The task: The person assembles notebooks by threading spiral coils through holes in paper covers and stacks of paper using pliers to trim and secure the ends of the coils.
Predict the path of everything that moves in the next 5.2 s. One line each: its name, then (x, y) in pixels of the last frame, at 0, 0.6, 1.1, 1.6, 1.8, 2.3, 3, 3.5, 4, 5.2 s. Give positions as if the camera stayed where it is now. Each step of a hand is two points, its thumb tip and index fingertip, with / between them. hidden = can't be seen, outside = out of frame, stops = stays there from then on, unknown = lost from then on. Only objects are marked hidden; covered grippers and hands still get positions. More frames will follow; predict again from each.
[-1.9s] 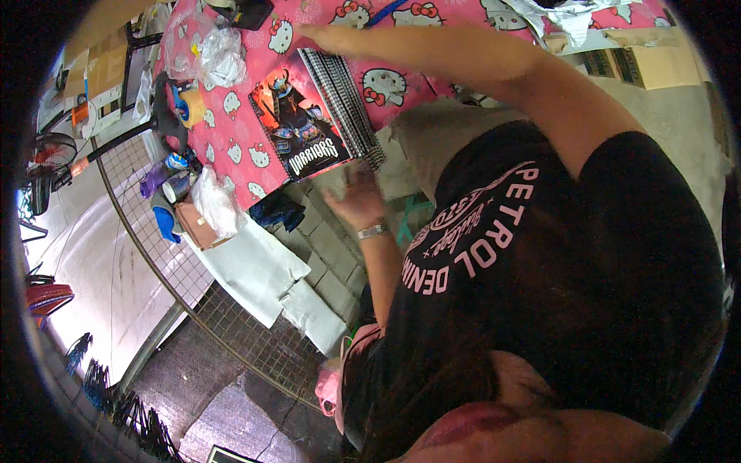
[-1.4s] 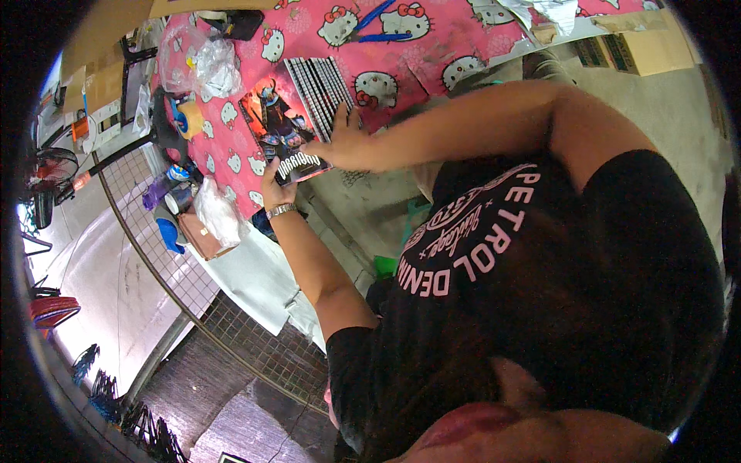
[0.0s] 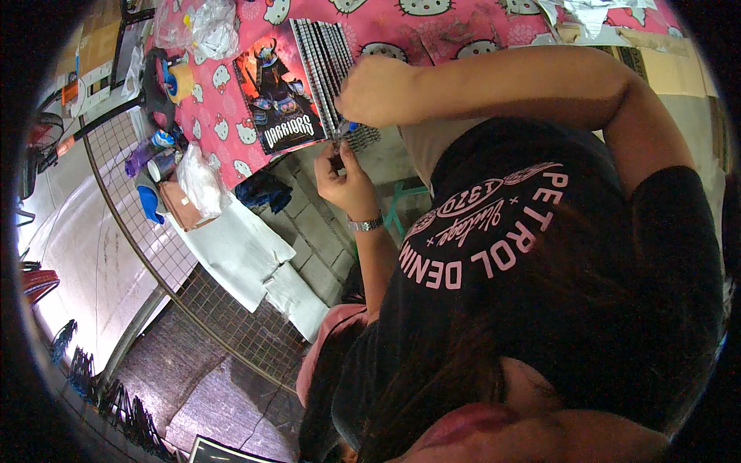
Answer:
blue-handled pliers: (347, 126) (352, 123) (359, 120) (363, 120) (367, 111) (374, 109) (378, 106) (380, 108) stops
black spiral coil offcuts: hidden (333, 158) (337, 152) (342, 150) (340, 152) (347, 146) (350, 143) (352, 141) (356, 138) (360, 134)
left hand: (342, 143)/(339, 145) (345, 144)/(343, 141) (352, 142)/(348, 138) (358, 139)/(351, 136) (354, 144)/(346, 142) (361, 139)/(354, 137) (363, 136)/(358, 135) (366, 133)/(363, 132) (371, 131)/(369, 129) (372, 131)/(370, 127)
right hand: (369, 108)/(360, 100) (372, 103)/(364, 95) (368, 97)/(364, 91) (373, 102)/(366, 95) (382, 96)/(374, 89) (386, 91)/(378, 85) (382, 90)/(371, 83) (382, 91)/(371, 84) (380, 94)/(376, 86) (387, 97)/(379, 88)

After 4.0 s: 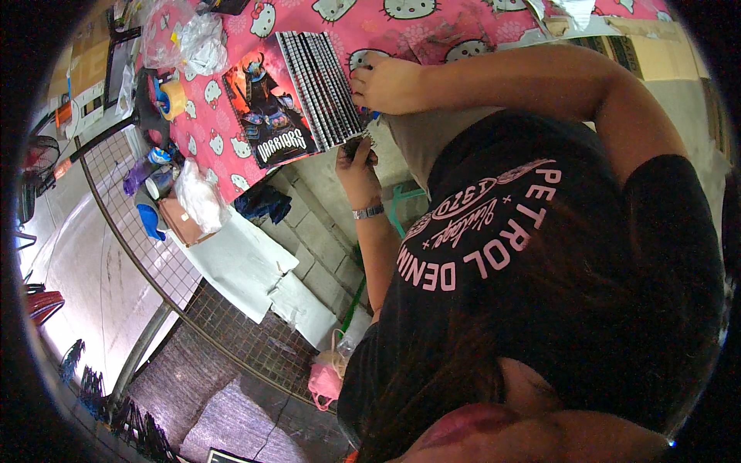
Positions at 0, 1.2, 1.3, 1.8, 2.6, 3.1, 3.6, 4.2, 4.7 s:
blue-handled pliers: (372, 118) (373, 121) (372, 124) (381, 102) (399, 62) (364, 119) (380, 146) (368, 129) (385, 130)
left hand: (365, 140)/(364, 137) (367, 139)/(365, 135) (366, 140)/(363, 136) (365, 141)/(364, 135) (150, 55)/(161, 43) (317, 98)/(287, 84) (317, 101)/(288, 88) (328, 107)/(290, 76) (331, 110)/(285, 68)
right hand: (372, 101)/(368, 94) (379, 104)/(371, 95) (378, 108)/(370, 99) (380, 110)/(378, 103) (415, 66)/(397, 43) (374, 132)/(347, 107) (356, 152)/(365, 144) (362, 145)/(360, 133) (363, 140)/(367, 131)

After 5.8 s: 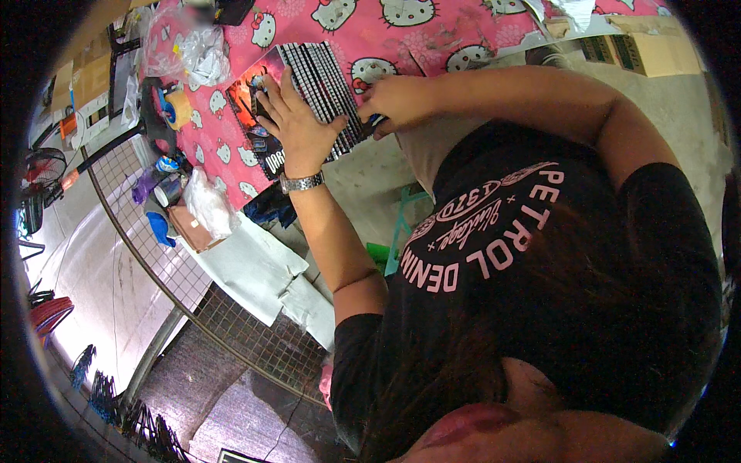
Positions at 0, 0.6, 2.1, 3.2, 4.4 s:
right hand: (380, 138)/(369, 123) (377, 142)/(368, 122) (383, 140)/(377, 123) (394, 138)/(377, 123) (393, 132)/(385, 125)

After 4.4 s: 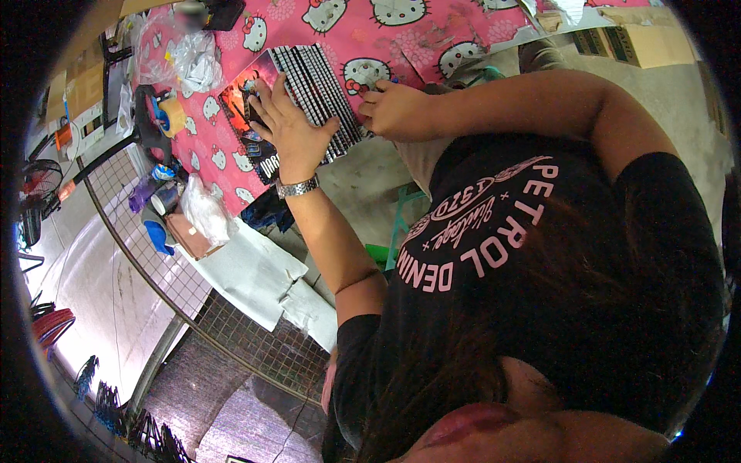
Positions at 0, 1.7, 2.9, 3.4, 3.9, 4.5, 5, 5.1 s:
right hand: (387, 132)/(380, 126) (378, 116)/(366, 113) (380, 119)/(371, 112) (377, 119)/(373, 111) (391, 123)/(385, 115) stops

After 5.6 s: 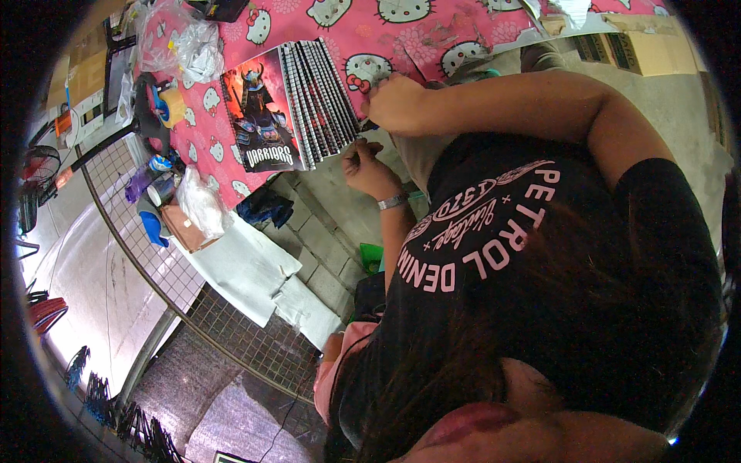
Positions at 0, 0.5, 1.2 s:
left hand: (362, 140)/(363, 146) (370, 144)/(362, 147) (350, 156)/(353, 151)

